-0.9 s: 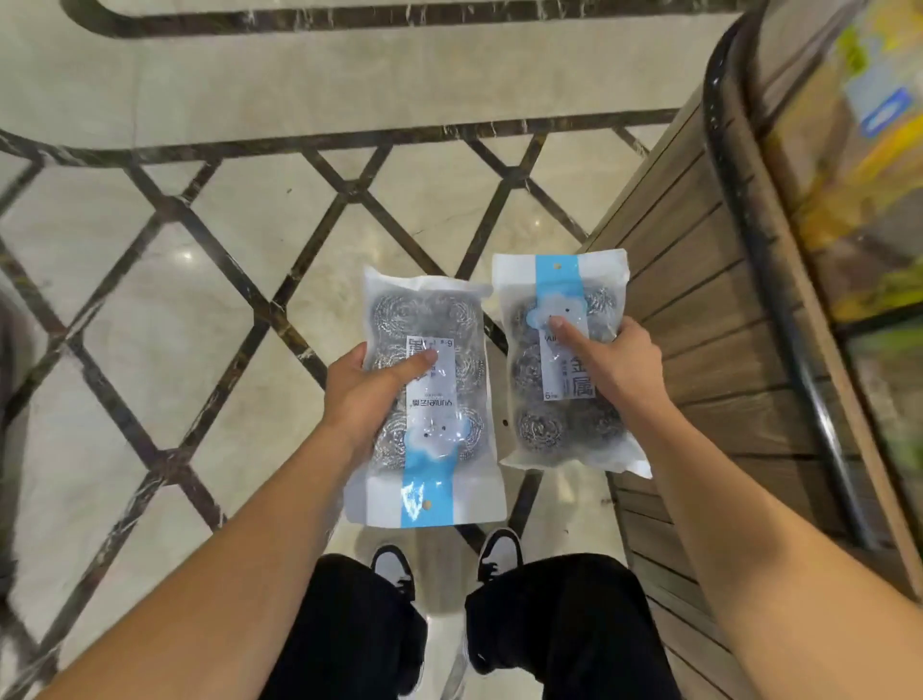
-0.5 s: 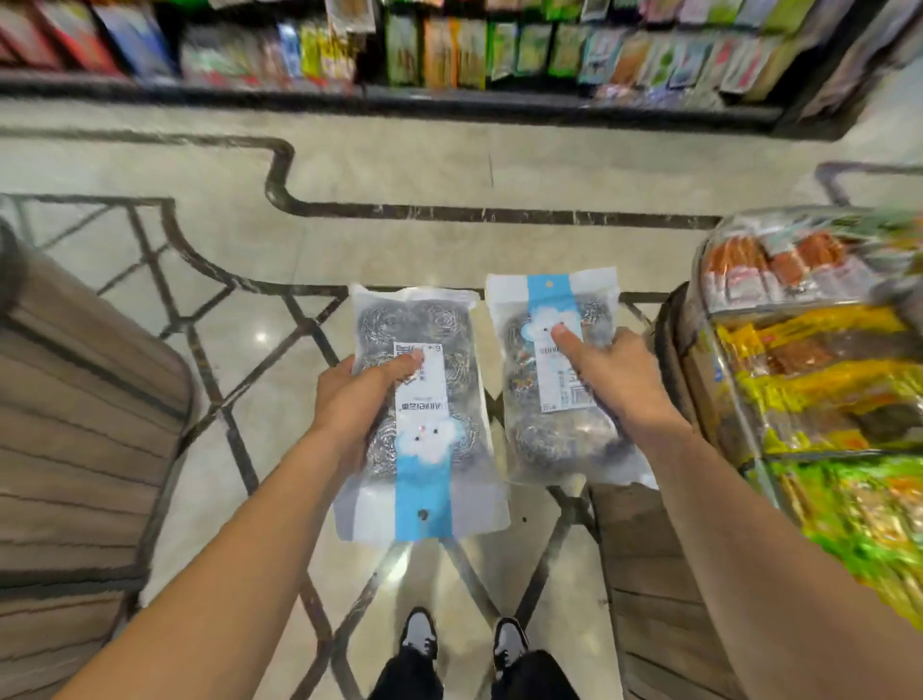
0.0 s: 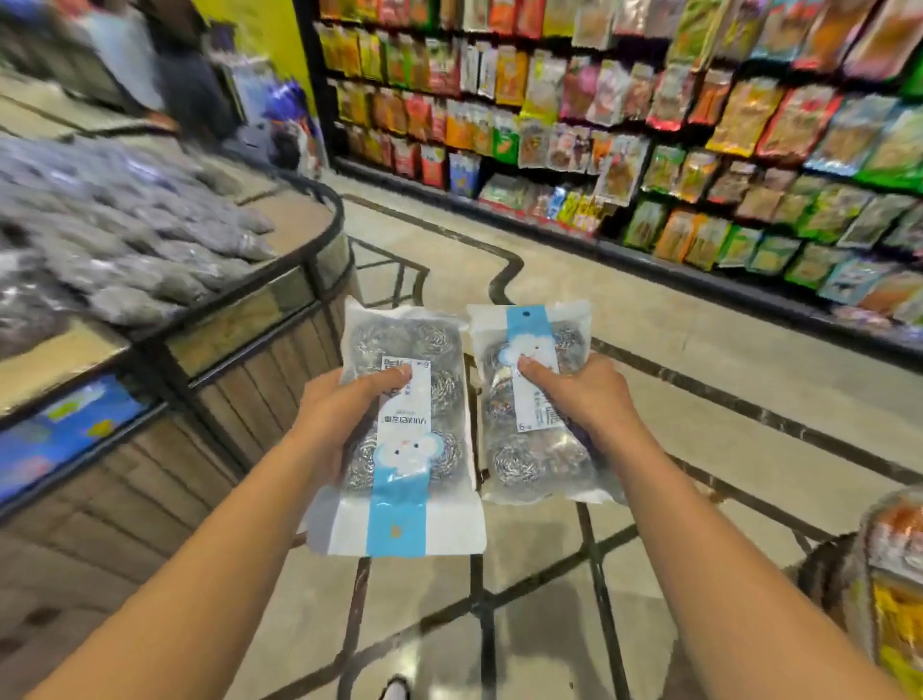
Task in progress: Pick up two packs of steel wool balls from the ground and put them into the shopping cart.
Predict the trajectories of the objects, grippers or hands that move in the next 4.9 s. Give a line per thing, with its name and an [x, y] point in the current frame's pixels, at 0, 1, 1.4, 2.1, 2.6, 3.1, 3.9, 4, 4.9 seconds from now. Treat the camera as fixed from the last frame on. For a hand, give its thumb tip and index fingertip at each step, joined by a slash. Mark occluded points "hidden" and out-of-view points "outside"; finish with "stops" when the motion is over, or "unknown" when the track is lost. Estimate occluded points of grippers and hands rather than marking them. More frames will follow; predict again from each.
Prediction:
pack of steel wool balls: [538, 403] outside hidden hidden hidden hidden hidden hidden hidden

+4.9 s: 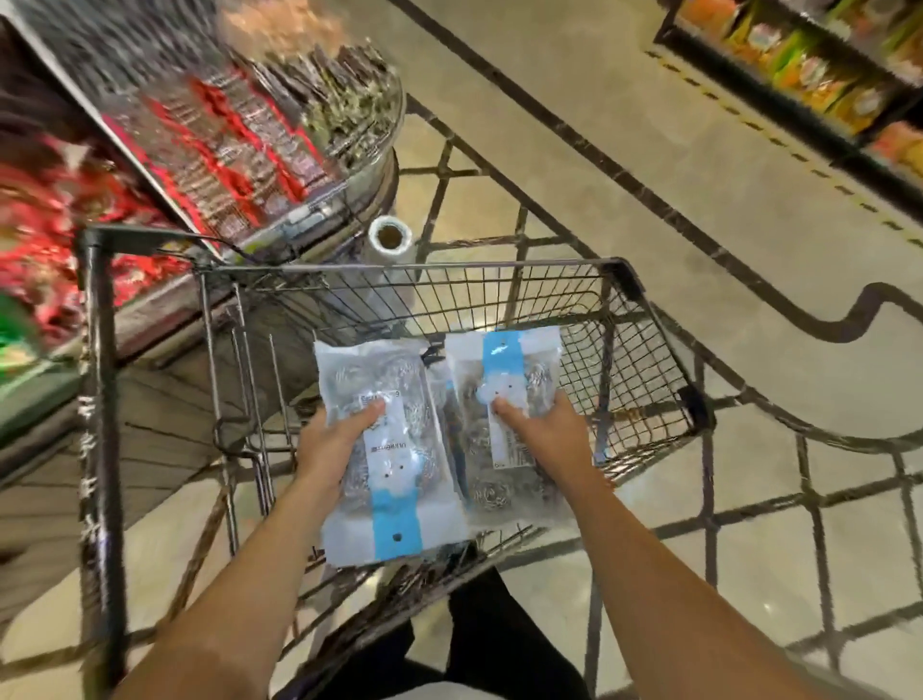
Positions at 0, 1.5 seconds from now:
pack of steel wool balls: [387, 447] [412, 475]
pack of steel wool balls: [508, 426] [474, 437]
left hand: [389, 403]/[371, 400] [412, 456]/[372, 431]
right hand: [490, 395]/[533, 393] [482, 418]/[517, 391]

